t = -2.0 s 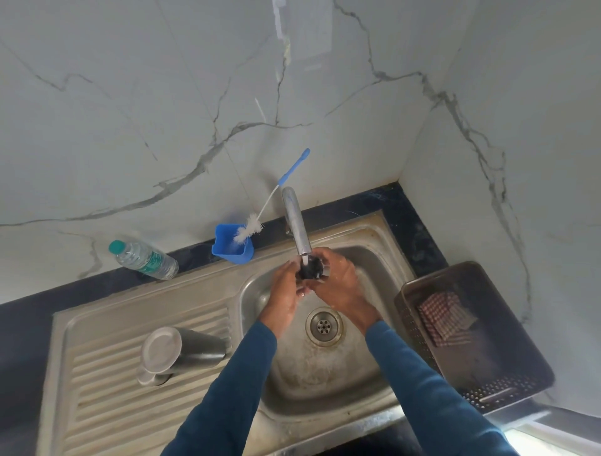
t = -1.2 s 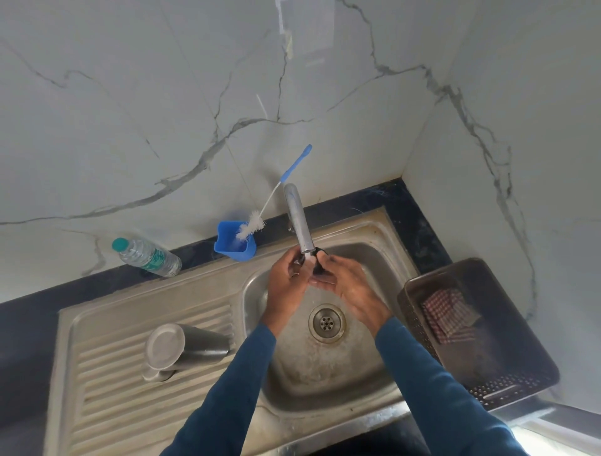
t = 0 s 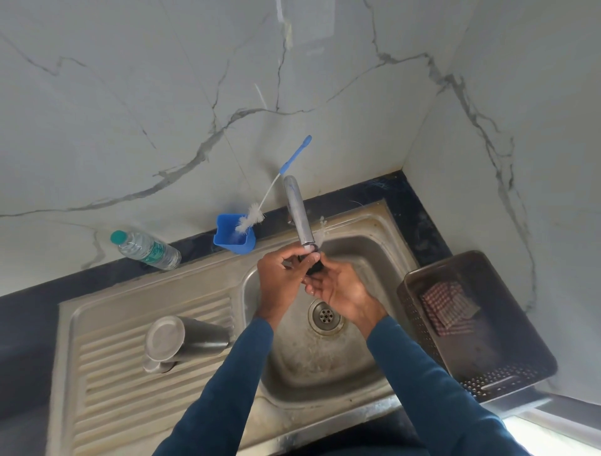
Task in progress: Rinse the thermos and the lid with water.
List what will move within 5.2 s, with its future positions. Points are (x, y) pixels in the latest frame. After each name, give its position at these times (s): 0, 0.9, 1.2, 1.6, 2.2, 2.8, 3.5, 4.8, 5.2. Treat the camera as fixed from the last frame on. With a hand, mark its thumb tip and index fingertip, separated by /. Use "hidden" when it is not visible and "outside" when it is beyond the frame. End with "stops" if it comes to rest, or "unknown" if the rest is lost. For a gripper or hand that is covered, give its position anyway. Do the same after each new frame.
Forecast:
left hand: (317, 256)/(312, 247) (321, 273)/(301, 247) (324, 275)/(315, 263) (314, 277)/(302, 254) (315, 280)/(302, 259) (305, 275)/(301, 255) (302, 267)/(308, 251) (299, 250)/(301, 250) (294, 230)/(293, 230)
right hand: (318, 254)/(300, 260) (312, 254)/(306, 243) (317, 248)/(306, 247) (314, 245)/(310, 266) (309, 251)/(308, 266) (308, 250)/(310, 249) (315, 248)/(310, 256) (307, 261)/(306, 255) (306, 259)/(309, 244)

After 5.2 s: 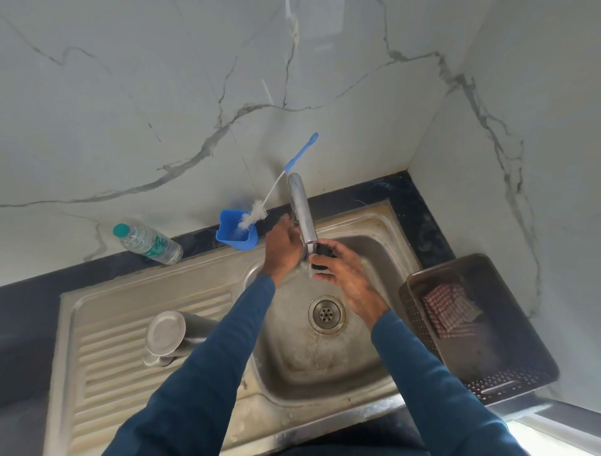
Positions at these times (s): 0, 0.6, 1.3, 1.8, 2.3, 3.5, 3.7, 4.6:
black thermos stopper: (321, 256) (322, 252) (329, 262) (346, 270) (337, 287) (332, 277) (333, 279) (350, 270)
left hand: (297, 228)/(296, 228) (300, 233)/(301, 219) (313, 255)/(324, 255) (323, 273)/(331, 272) (323, 279)/(332, 294) (346, 288)/(340, 276) (346, 290)/(338, 283) (329, 316)/(307, 264)
right hand: (309, 258)/(312, 243) (308, 259)/(321, 241) (324, 272)/(328, 248) (354, 299)/(342, 268) (326, 295)/(340, 283) (328, 283)/(340, 268) (329, 282)/(343, 273) (334, 281)/(353, 260)

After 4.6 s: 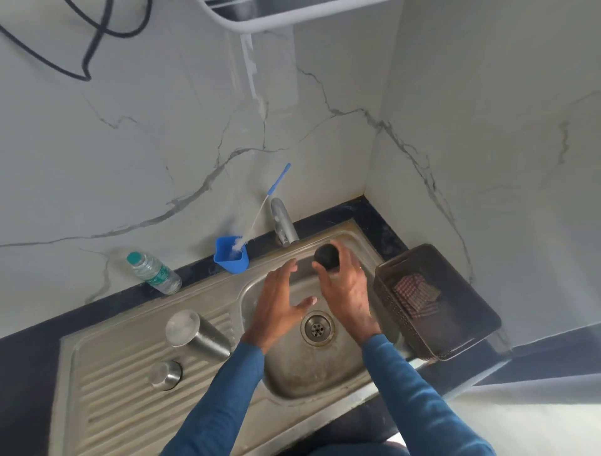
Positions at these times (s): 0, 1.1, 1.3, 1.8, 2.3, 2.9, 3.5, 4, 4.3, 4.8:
black thermos stopper: (327, 257) (181, 396) (175, 374) (187, 364) (192, 366) stops
steel thermos cup lid: (165, 375) (165, 375) (166, 375) (167, 374) (169, 373) (176, 409) (291, 341) (325, 280) (316, 264) (299, 259)
left hand: (317, 298)/(294, 260) (201, 409)/(189, 383) (192, 385)/(179, 363) (199, 381)/(189, 358) (181, 394)/(171, 364) (188, 419)/(180, 390) (310, 359)/(288, 326) (331, 302)/(312, 276) (286, 266)/(284, 230) (273, 250)/(278, 248)
right hand: (316, 266)/(328, 249) (228, 370)/(225, 369) (229, 364)/(226, 362) (231, 358)/(226, 356) (230, 359)/(225, 357) (239, 379)/(233, 380) (286, 346)/(288, 338) (315, 296)/(324, 272) (309, 284)/(312, 260) (295, 278)/(299, 253)

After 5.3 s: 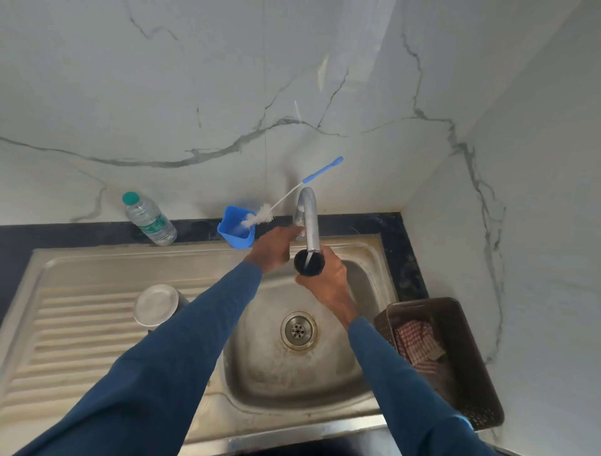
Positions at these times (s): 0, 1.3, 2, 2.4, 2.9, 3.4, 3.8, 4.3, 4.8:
left hand: (286, 249)/(305, 233) (303, 255)/(312, 257) (328, 252)/(321, 262) (304, 249)/(311, 250) (284, 268)/(291, 262) (282, 263)/(290, 259) (283, 268)/(292, 265) (290, 256)/(293, 256) (321, 259)/(313, 253)
right hand: (301, 277)/(313, 254) (300, 265)/(297, 266) (320, 255)/(299, 277) (307, 260)/(295, 256) (293, 275)/(306, 261) (295, 271)/(311, 251) (296, 275)/(307, 256) (292, 272)/(304, 257) (312, 260)/(292, 267)

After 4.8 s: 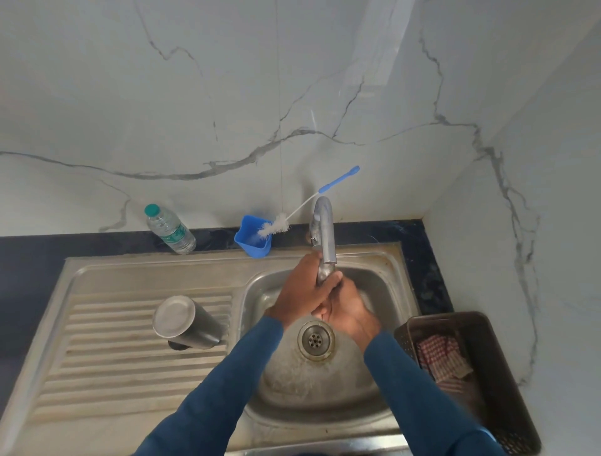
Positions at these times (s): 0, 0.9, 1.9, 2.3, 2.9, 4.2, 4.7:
steel thermos cup lid: (326, 274) (329, 273) (329, 275) (329, 276) (330, 307) (267, 367) (157, 382)
left hand: (337, 271)/(330, 264) (328, 268)/(337, 259) (309, 258)/(316, 241) (312, 257)/(320, 249) (308, 308)/(323, 312) (271, 392)/(269, 346) (165, 400)/(164, 371)
right hand: (328, 270)/(308, 277) (336, 260)/(312, 270) (312, 291)/(324, 268) (315, 291)/(328, 271) (315, 310)/(330, 311) (243, 379)/(272, 360) (201, 387)/(199, 390)

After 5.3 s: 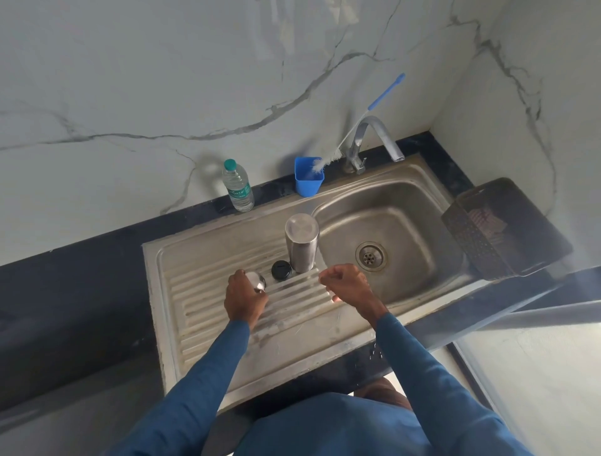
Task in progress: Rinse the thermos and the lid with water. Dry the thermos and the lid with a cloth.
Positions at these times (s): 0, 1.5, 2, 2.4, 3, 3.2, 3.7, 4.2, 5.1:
red checkered cloth: (486, 224) (486, 224) (486, 224) (479, 225) (480, 223) (498, 204) (461, 197) (427, 201) (398, 210)
left hand: (261, 295)/(246, 276) (355, 277)/(357, 263) (420, 238)/(422, 225) (467, 224)/(460, 210) (469, 221)/(458, 207) (500, 199)/(482, 190) (463, 180)/(470, 187) (414, 191)/(424, 201) (388, 184)/(383, 204)
right hand: (322, 278)/(320, 279) (384, 261)/(376, 255) (446, 221)/(438, 216) (486, 213)/(481, 208) (495, 212)/(490, 208) (518, 200)/(514, 194) (485, 183)/(490, 169) (463, 180)/(453, 180) (402, 212)/(396, 200)

